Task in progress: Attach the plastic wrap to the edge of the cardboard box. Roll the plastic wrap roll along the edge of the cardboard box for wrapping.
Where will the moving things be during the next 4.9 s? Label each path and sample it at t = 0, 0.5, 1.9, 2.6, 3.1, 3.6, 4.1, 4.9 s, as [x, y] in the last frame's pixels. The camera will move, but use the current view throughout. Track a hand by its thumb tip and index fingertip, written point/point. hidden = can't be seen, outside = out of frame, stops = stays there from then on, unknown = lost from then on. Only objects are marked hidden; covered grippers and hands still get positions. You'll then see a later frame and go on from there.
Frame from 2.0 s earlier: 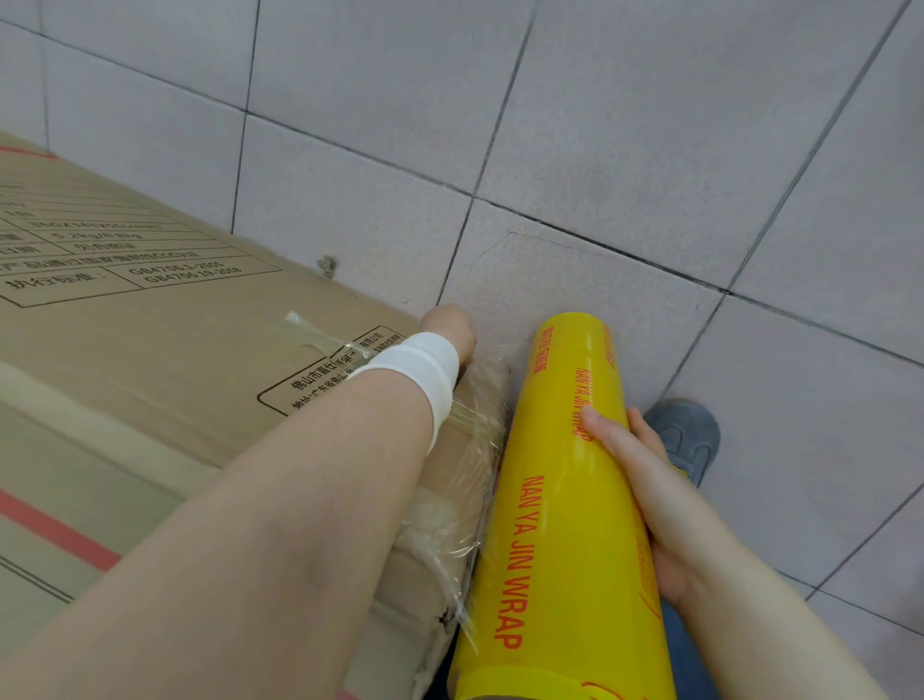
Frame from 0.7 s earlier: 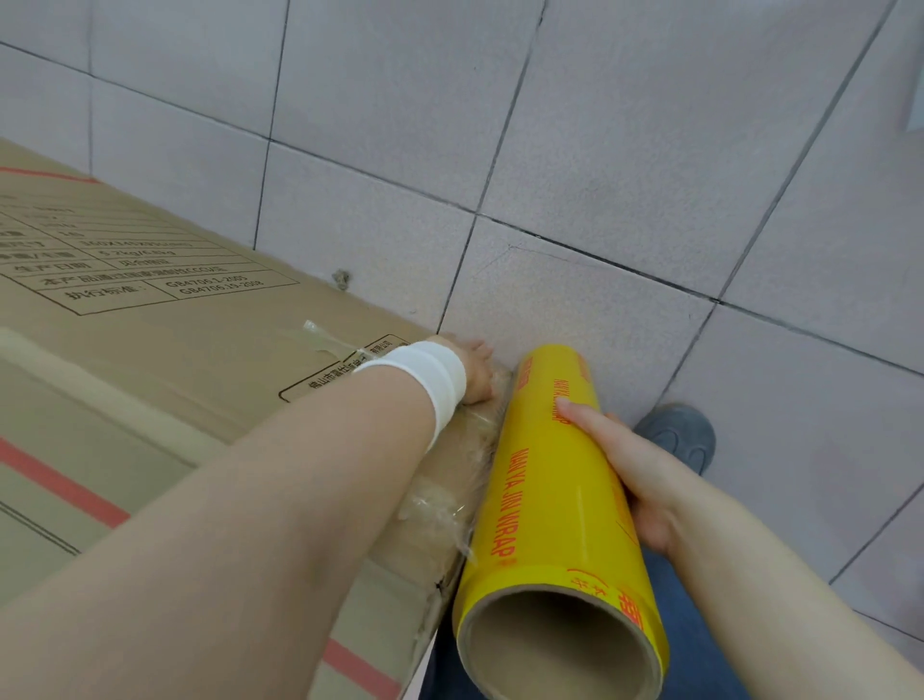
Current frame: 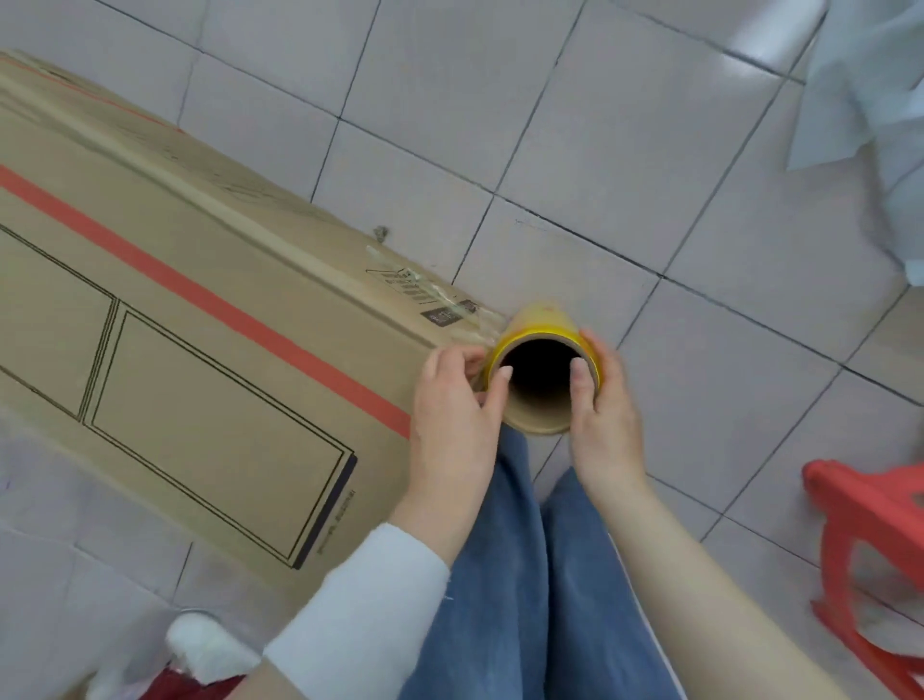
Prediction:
yellow plastic wrap roll: [541, 368] [545, 416] [494, 557] [443, 605] [420, 643] [385, 658] [360, 668] [314, 674]
left hand: [506, 364]/[488, 346] [517, 431]/[503, 399] [483, 560]/[458, 533] [424, 620]/[417, 573] [386, 686]/[395, 623] [380, 691]/[403, 622] outside/[338, 658] outside/[310, 638]
right hand: [579, 358]/[583, 326] [553, 374]/[551, 347] [539, 514]/[532, 516] [479, 563]/[465, 579] [453, 592]/[429, 595] [424, 597]/[406, 601] [404, 621]/[373, 621] [364, 631]/[330, 629]

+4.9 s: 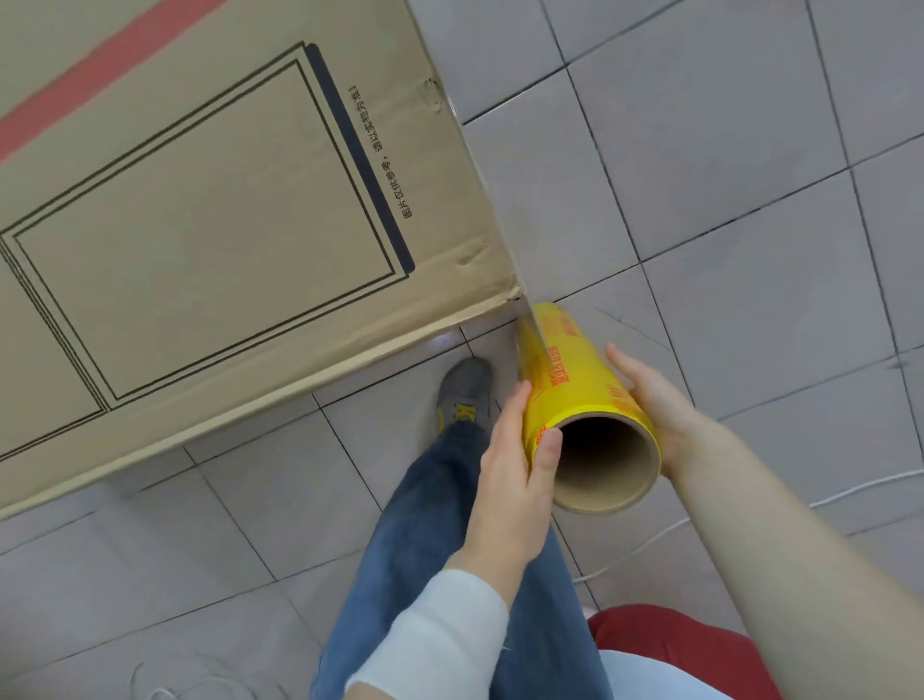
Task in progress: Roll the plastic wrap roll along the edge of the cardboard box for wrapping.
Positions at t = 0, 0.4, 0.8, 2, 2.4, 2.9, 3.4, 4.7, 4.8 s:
yellow plastic wrap roll: [583, 411] [559, 456] [513, 482] [377, 518] [331, 530] [287, 534] [222, 531] [119, 584] [112, 585]
left hand: [565, 425]/[534, 375] [581, 461]/[537, 377] [507, 507]/[482, 432] [351, 536]/[361, 474] [307, 549]/[335, 474] [256, 555]/[272, 474] [165, 561]/[203, 498] [63, 629]/[108, 523] [73, 614]/[123, 536]
right hand: [592, 355]/[563, 399] [558, 387]/[548, 421] [537, 413]/[521, 437] [421, 459]/[381, 481] [375, 458]/[351, 490] [345, 492]/[294, 518] [291, 493]/[275, 499] [179, 525]/[153, 537] [167, 524]/[150, 536]

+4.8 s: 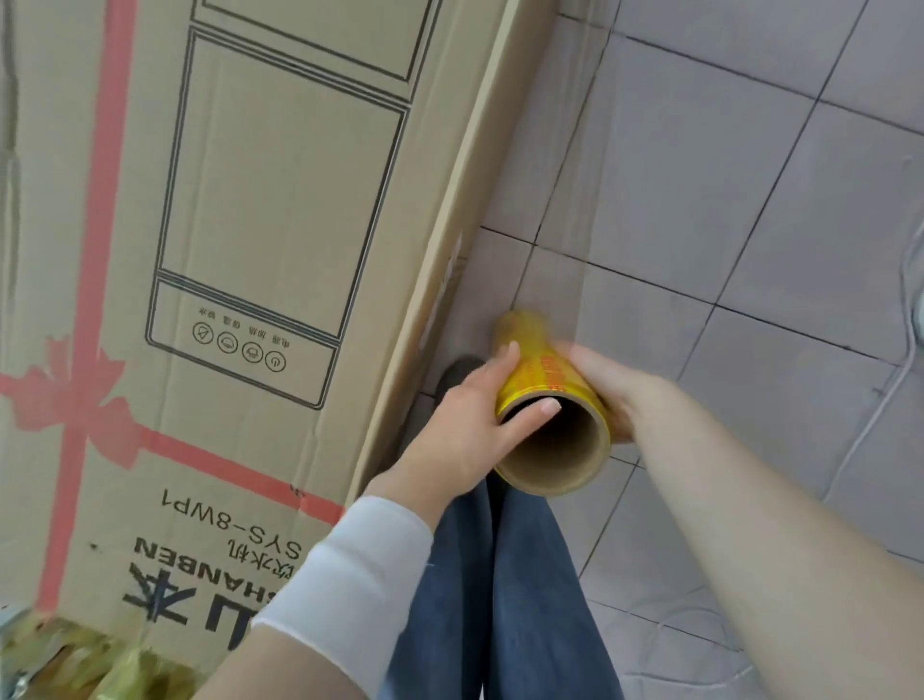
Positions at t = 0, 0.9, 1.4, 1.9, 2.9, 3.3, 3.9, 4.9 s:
yellow plastic wrap roll: [546, 407] [497, 493] [476, 536] [448, 574] [406, 653] [403, 649] [405, 699] outside
left hand: [555, 395]/[517, 324] [489, 516]/[487, 450] [463, 569]/[426, 521] [422, 627]/[411, 556] [377, 690]/[378, 662] outside/[403, 615] outside/[379, 688] outside/[303, 669]
right hand: [533, 333]/[522, 388] [494, 421]/[497, 457] [496, 473]/[474, 507] [479, 515]/[468, 521] [437, 581]/[409, 600] [416, 566]/[418, 567] [431, 622]/[409, 641] [355, 633]/[349, 640]

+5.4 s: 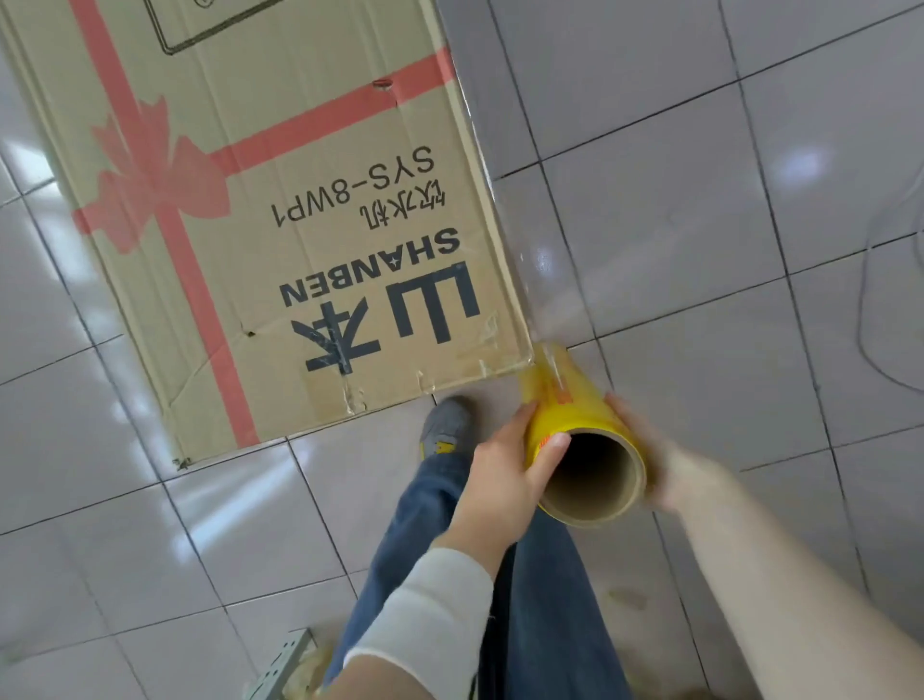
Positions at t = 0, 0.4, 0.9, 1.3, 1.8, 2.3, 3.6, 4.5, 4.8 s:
yellow plastic wrap roll: [577, 437] [550, 472] [514, 509] [459, 537] [420, 547] [367, 556] [204, 535] [123, 491] [102, 468]
left hand: [570, 431]/[544, 394] [552, 487]/[514, 415] [505, 528]/[501, 475] [474, 570]/[488, 484] [410, 557]/[408, 487] [351, 572]/[362, 498] [203, 562]/[254, 492] [105, 519]/[179, 468] [66, 483]/[131, 446]
right hand: [590, 394]/[569, 434] [554, 412]/[543, 452] [541, 478]/[513, 510] [474, 480]/[465, 483] [465, 504]/[426, 522] [424, 505]/[427, 508] [267, 503]/[240, 496] [203, 476]/[169, 466] [176, 473]/[137, 465]

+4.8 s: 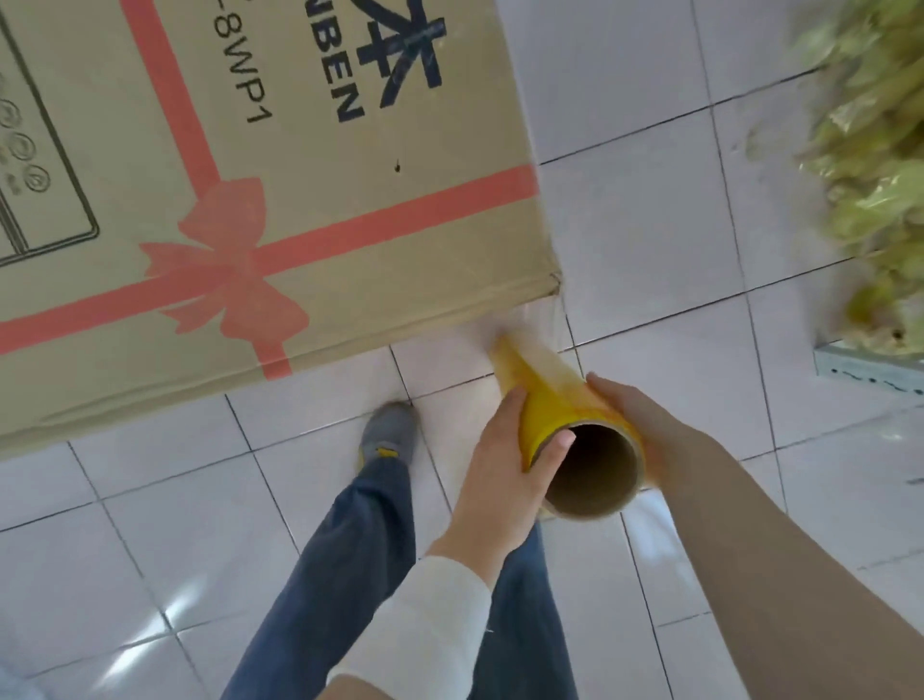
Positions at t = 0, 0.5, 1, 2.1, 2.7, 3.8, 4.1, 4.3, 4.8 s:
yellow plastic wrap roll: [569, 429] [497, 483] [414, 494] [256, 533] [150, 564] [70, 591] [4, 619] outside outside
left hand: [576, 425]/[541, 379] [511, 489]/[498, 425] [403, 509]/[389, 435] [245, 560]/[289, 493] [119, 607]/[186, 502] outside/[54, 549] outside outside outside
right hand: [588, 381]/[573, 412] [492, 411]/[495, 419] [462, 452]/[441, 469] [330, 487]/[302, 500] [221, 500]/[199, 517] [158, 563]/[158, 570] [88, 560]/[81, 565] [93, 543]/[69, 547] [17, 545]/[69, 538]

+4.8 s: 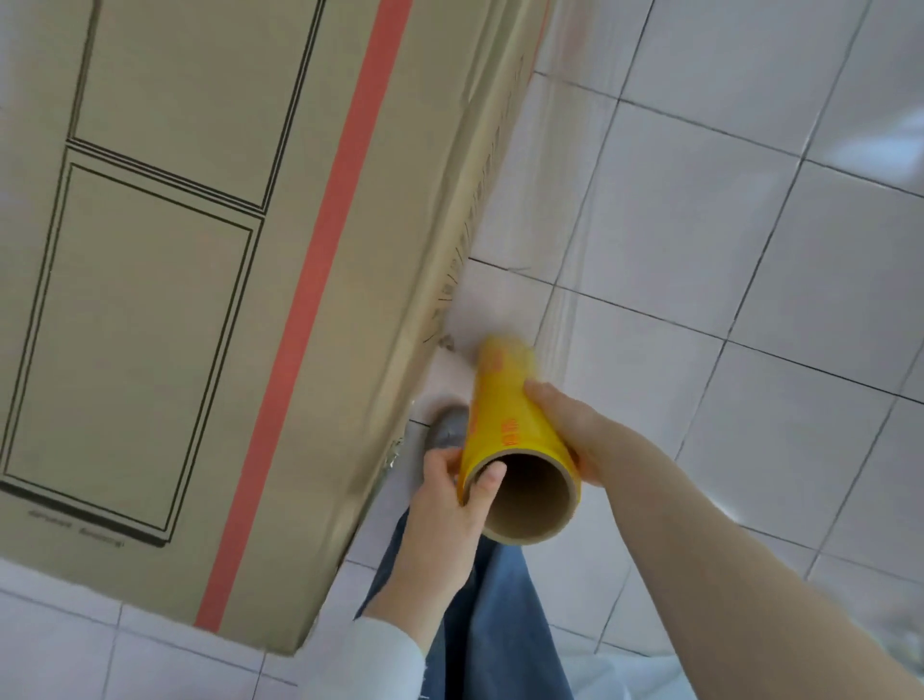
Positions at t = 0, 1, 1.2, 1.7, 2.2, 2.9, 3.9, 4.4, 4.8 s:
yellow plastic wrap roll: [515, 445] [495, 536] [489, 542] [448, 601] [442, 647] [400, 679] outside outside outside
left hand: [498, 456]/[473, 443] [494, 550]/[460, 466] [491, 564]/[474, 490] [443, 627]/[418, 546] [406, 681]/[407, 621] outside/[376, 649] outside/[289, 697] outside/[292, 669] outside/[238, 693]
right hand: [518, 370]/[530, 393] [502, 464]/[499, 491] [524, 473]/[509, 498] [482, 540]/[450, 570] [466, 579]/[462, 586] [433, 627]/[414, 637] [360, 679]/[324, 683] [336, 677]/[319, 673] outside

